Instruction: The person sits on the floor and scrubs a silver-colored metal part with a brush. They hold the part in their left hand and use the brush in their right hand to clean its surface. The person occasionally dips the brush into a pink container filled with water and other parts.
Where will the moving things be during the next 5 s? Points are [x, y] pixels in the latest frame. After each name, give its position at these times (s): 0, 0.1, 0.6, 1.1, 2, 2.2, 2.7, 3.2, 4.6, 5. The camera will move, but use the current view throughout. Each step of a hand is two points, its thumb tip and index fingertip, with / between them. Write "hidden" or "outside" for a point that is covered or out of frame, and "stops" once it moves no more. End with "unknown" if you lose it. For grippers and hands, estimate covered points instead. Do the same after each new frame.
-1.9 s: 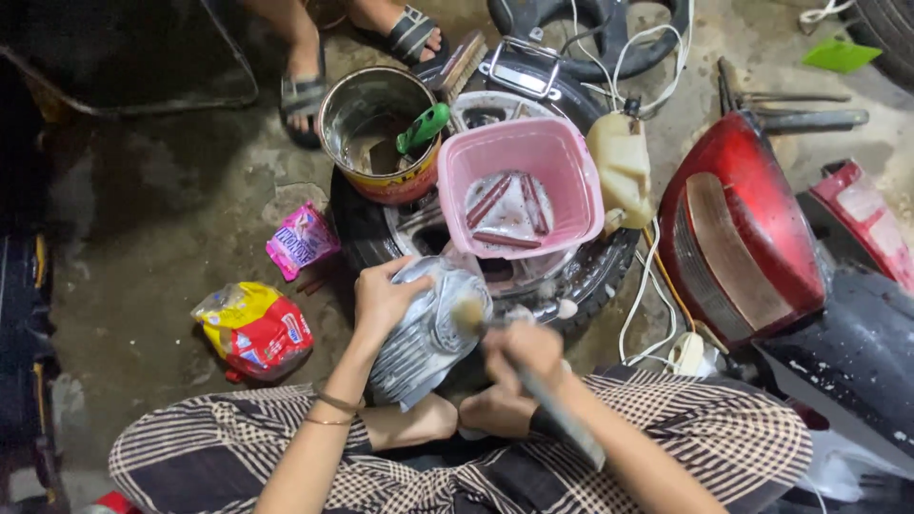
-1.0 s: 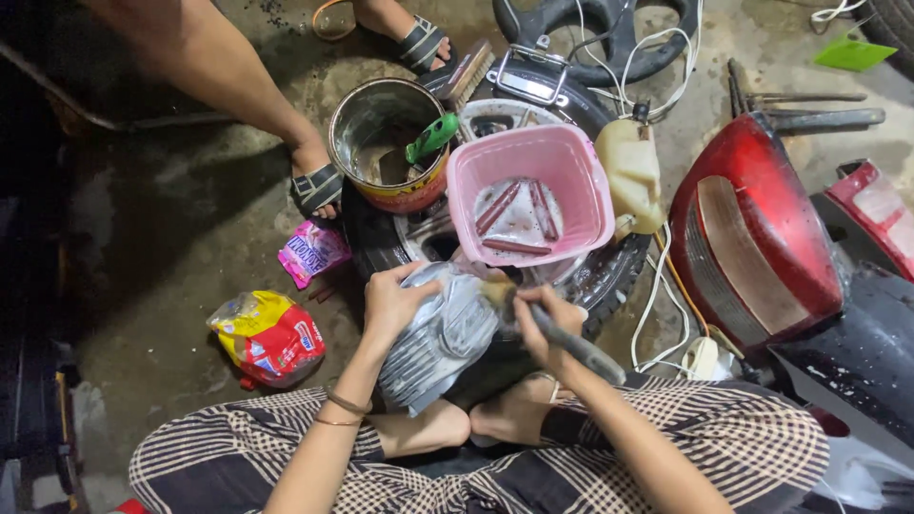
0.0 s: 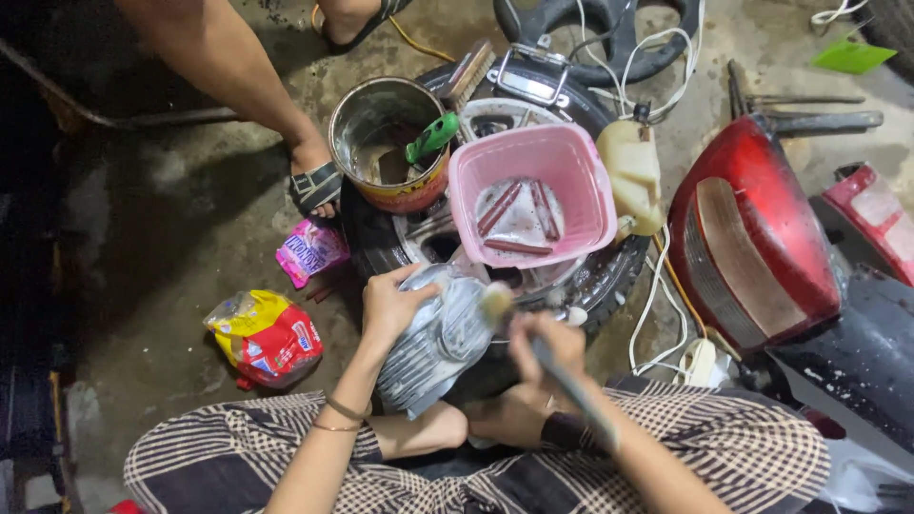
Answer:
gray-handled paintbrush: [550, 364] [523, 419] [551, 350] [543, 399] [556, 339] [522, 398] [552, 349] [549, 340] [552, 353] [557, 349]
right hand: [515, 325]/[516, 336] [484, 387]/[484, 374] [521, 320]/[519, 319] [500, 361]/[503, 359] [525, 305]/[525, 306] [494, 354]/[497, 364] [518, 309]/[516, 314] [514, 305]/[515, 310] [525, 319]/[525, 317] [527, 319]/[530, 317]

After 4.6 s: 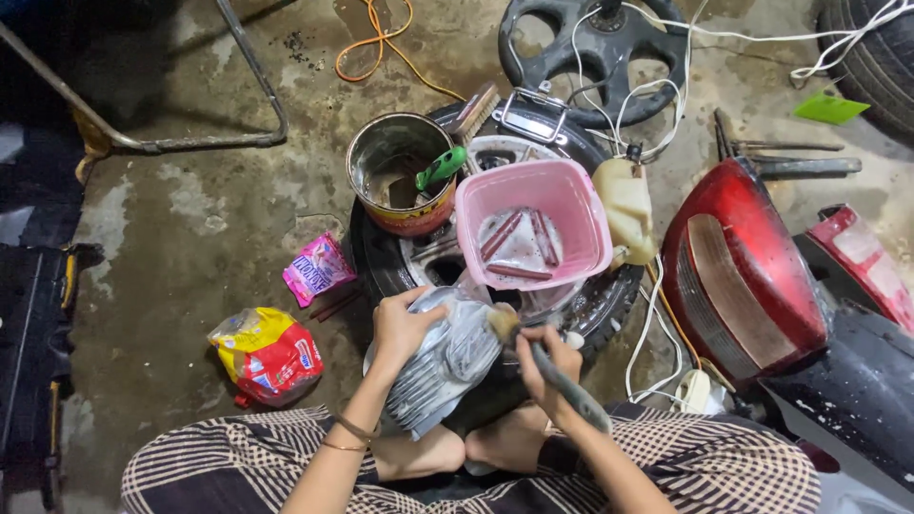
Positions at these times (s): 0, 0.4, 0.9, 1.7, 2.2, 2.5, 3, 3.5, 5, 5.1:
gray-handled paintbrush: [550, 371] [555, 369] [533, 427] [528, 417] [560, 367] [553, 377] [539, 416] [550, 382] [548, 394] [526, 433]
right hand: [525, 337]/[524, 336] [526, 338]/[529, 337] [497, 393]/[493, 389] [498, 381]/[493, 377] [530, 336]/[531, 330] [525, 341]/[526, 344] [513, 365]/[505, 365] [518, 350]/[517, 349] [516, 353]/[511, 357] [490, 396]/[487, 394]

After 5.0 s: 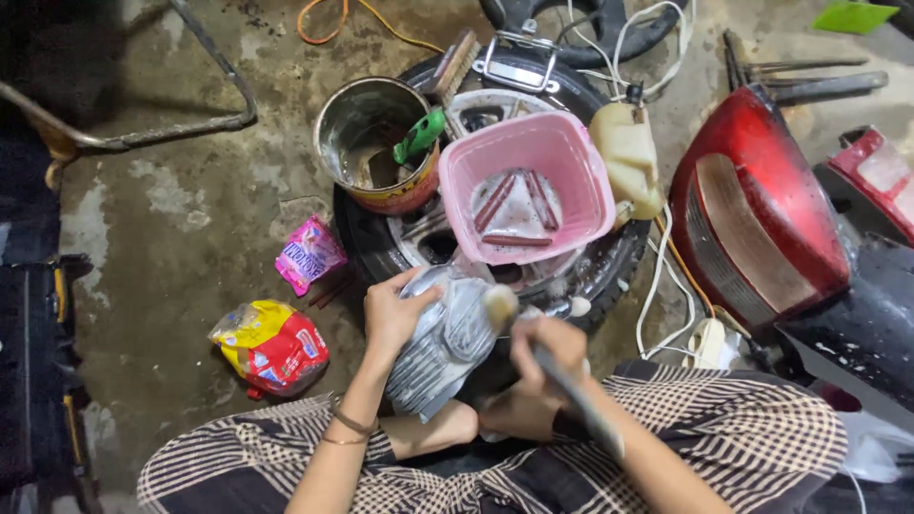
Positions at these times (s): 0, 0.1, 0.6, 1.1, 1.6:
gray-handled paintbrush: [553, 371] [532, 414] [554, 370] [559, 334] [539, 357]
right hand: [516, 331]/[511, 336] [492, 379]/[489, 378] [512, 333]/[510, 338] [527, 298]/[524, 299] [498, 323]/[494, 324]

